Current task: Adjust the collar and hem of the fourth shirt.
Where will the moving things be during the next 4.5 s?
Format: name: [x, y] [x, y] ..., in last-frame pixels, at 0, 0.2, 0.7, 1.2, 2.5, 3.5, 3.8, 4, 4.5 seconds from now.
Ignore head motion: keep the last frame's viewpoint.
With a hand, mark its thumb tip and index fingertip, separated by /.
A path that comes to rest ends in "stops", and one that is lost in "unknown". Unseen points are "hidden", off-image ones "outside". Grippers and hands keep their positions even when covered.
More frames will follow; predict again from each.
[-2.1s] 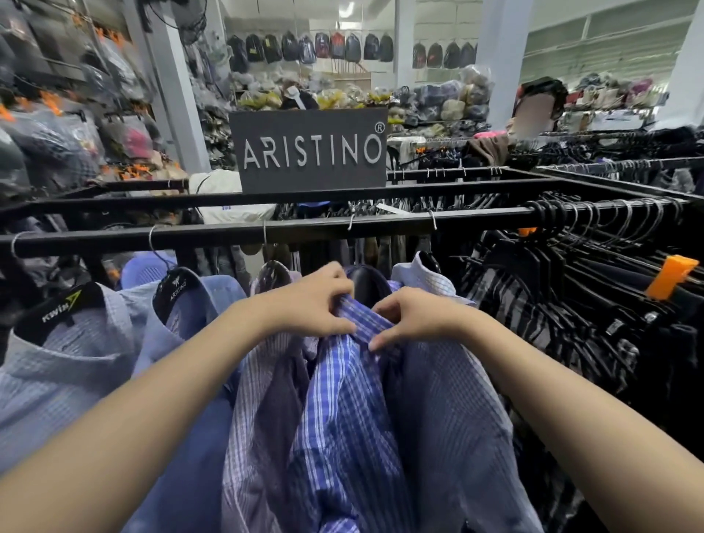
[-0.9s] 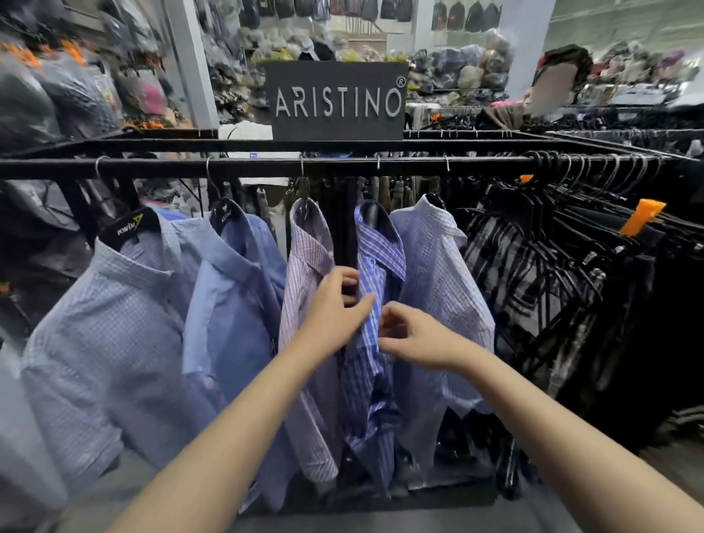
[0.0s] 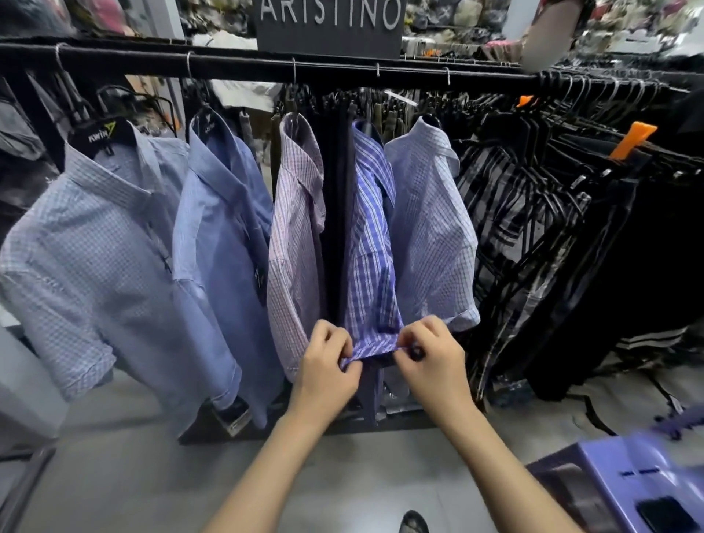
blue plaid shirt on hanger: [372, 269] [377, 270] [371, 263] [369, 251] [375, 263] [369, 243] [370, 246] [366, 249] [376, 219]
left hand: [350, 358]/[346, 356] [349, 378]/[350, 381] [392, 278]/[353, 269] [391, 268]/[382, 274] [357, 282]/[370, 270] [374, 136]/[368, 150] [365, 153]/[360, 171] [365, 146]/[356, 168] [417, 58]/[399, 52]
right hand: [406, 349]/[405, 346] [406, 390]/[402, 386] [391, 400]/[376, 399] [373, 318]/[374, 325] [361, 320]/[379, 277] [370, 126]/[372, 153] [360, 146]/[362, 158] [362, 163]/[365, 173] [376, 129]/[368, 145]

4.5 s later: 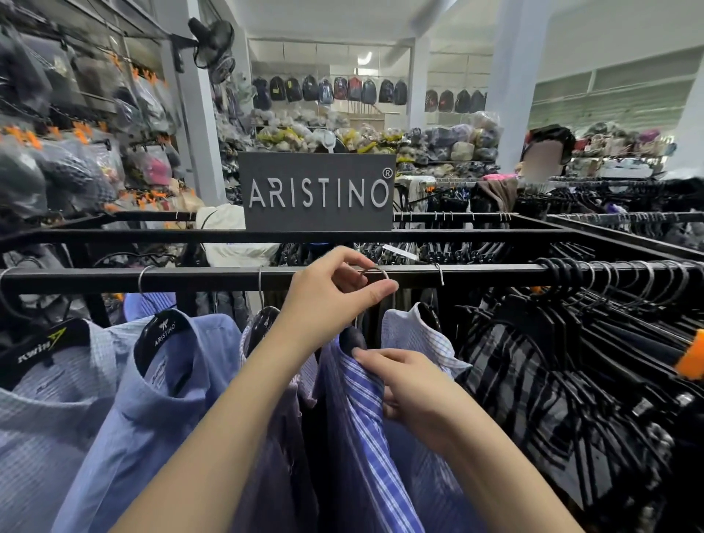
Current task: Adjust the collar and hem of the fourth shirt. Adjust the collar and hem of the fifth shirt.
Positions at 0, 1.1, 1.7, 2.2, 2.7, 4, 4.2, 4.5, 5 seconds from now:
blue plaid shirt on hanger: [363, 451] [365, 426] [368, 431] [433, 476] stops
pale blue checked shirt on hanger: [427, 462] [427, 462] [435, 434] [427, 459] [438, 465] [409, 476] [409, 475] [408, 475] [402, 484]
left hand: [395, 282]/[374, 270] [368, 278]/[360, 244] [380, 289]/[382, 261] [454, 353]/[459, 342] [445, 351]/[451, 348] [433, 367]/[423, 370] [425, 366]/[417, 370] [428, 369]/[419, 374] [439, 371]/[431, 376]
right hand: [352, 351]/[344, 366] [343, 328]/[340, 350] [428, 310]/[421, 313] [467, 387]/[466, 373] [455, 382]/[437, 362] [459, 404]/[451, 395] [480, 393]/[455, 375] [452, 328]/[473, 322] [449, 365]/[449, 372]

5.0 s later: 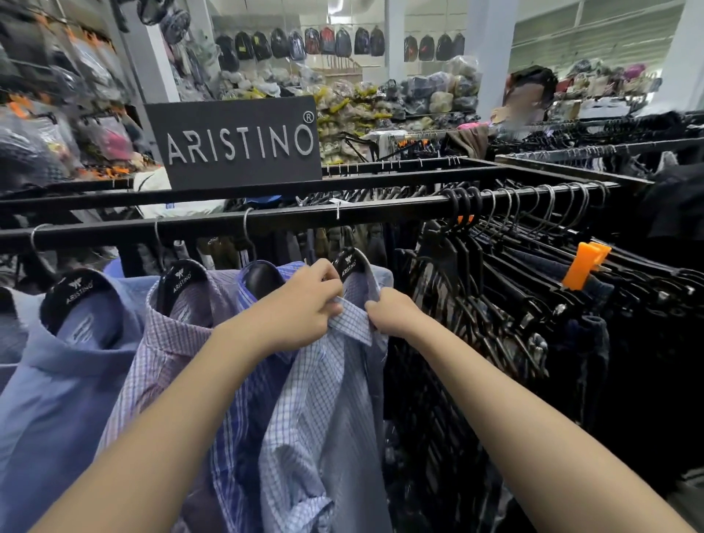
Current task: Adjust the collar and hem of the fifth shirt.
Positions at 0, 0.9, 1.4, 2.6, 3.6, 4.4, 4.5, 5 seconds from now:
pale blue checked shirt on hanger: [328, 412] [350, 436] [350, 479] [350, 481] [354, 476] [356, 384] [354, 392] [345, 370]
left hand: [342, 304]/[332, 309] outside outside [362, 400]/[343, 373] [359, 355]/[336, 361] [344, 299]/[340, 301] [333, 293]/[332, 299] [364, 218]/[345, 211]
right hand: [370, 303]/[374, 311] outside outside [357, 459]/[380, 469] [390, 399]/[375, 394] [330, 271]/[335, 293] [332, 289]/[333, 310] [326, 281]/[336, 319]

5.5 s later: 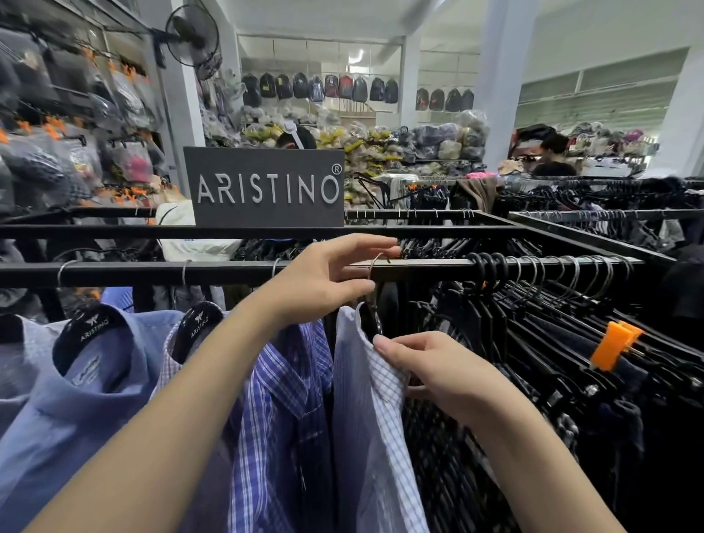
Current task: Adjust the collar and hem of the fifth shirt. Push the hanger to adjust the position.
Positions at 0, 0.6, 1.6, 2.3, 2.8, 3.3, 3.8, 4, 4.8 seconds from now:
pale blue checked shirt on hanger: [374, 440] [373, 421] [350, 381] hidden hidden hidden hidden hidden hidden
black metal clothing rack: [269, 269] [269, 269] [269, 269] [269, 269] [269, 269] [269, 269] [269, 269] [269, 269] [231, 403]
left hand: [369, 285]/[395, 247] [374, 268]/[377, 243] [291, 253]/[297, 211] outside outside outside outside outside outside
right hand: [373, 337]/[361, 364] [359, 311]/[360, 335] [300, 242]/[303, 244] outside outside outside outside outside outside

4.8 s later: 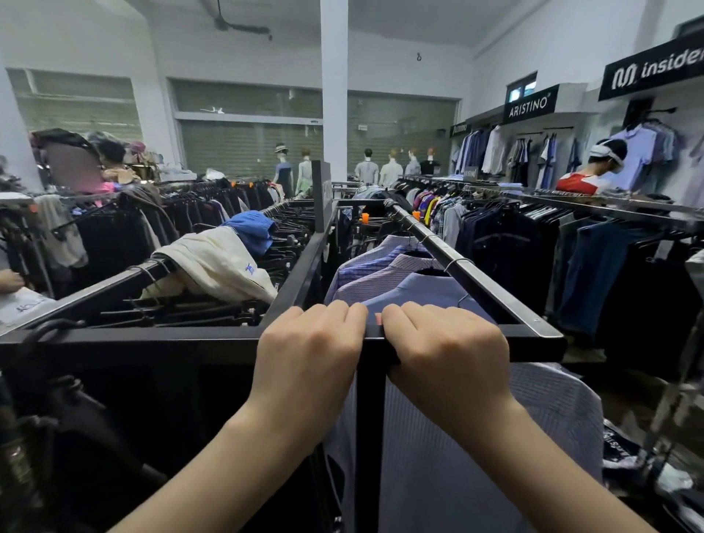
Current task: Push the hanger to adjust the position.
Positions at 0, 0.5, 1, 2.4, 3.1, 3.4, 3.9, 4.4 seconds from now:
black metal clothing rack: [372, 352] [386, 341] [485, 336] [478, 352] [461, 336] [447, 339] [452, 336] [398, 353]
left hand: [339, 325]/[343, 342] [343, 326]/[353, 334] [465, 308]/[473, 324] [444, 313]/[453, 331] [441, 321]/[455, 327] [429, 325]/[439, 330] [422, 329]/[434, 333] [362, 338]/[374, 340]
right hand: [402, 310]/[406, 342] [417, 305]/[418, 330] [509, 294]/[518, 315] [504, 317]/[508, 325] [510, 324]/[513, 327] [495, 334]/[495, 333] [495, 335]/[500, 334] [441, 331]/[431, 338]

